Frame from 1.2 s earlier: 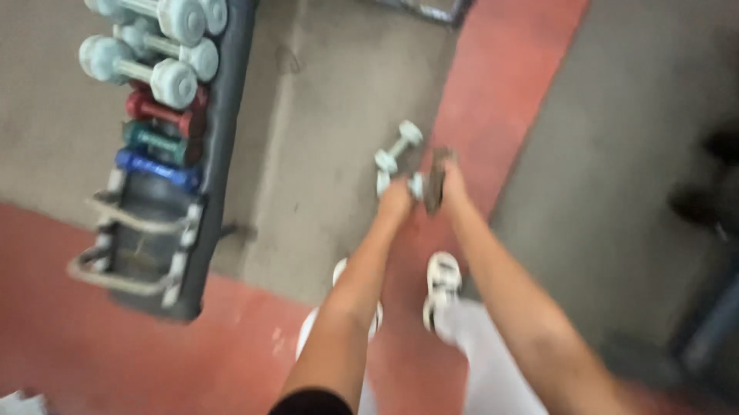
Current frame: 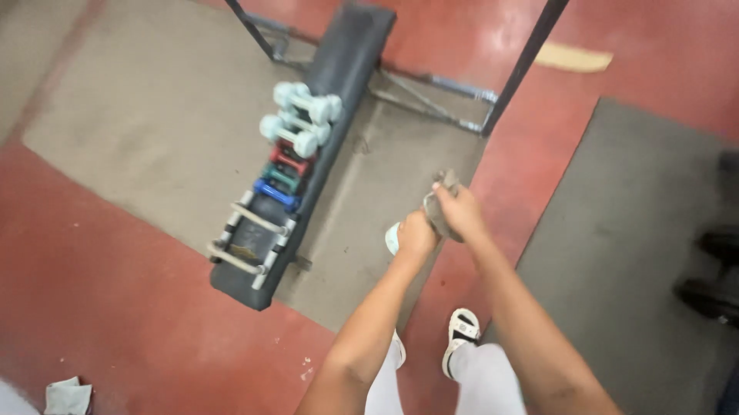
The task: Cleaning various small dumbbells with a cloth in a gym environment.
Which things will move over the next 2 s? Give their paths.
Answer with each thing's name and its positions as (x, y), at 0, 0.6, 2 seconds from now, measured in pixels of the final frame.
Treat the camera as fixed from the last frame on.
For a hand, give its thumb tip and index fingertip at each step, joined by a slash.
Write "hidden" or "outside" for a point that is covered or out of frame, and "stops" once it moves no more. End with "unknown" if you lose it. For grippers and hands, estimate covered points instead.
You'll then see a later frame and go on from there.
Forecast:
light blue dumbbell: (413, 227) (397, 238) (294, 156)
grey-brown cleaning cloth: (441, 205) (439, 201) (309, 138)
left hand: (441, 225)/(431, 215) (429, 235)/(418, 221) (250, 115)/(320, 99)
right hand: (437, 190)/(443, 188) (403, 166)/(411, 168) (268, 146)/(290, 124)

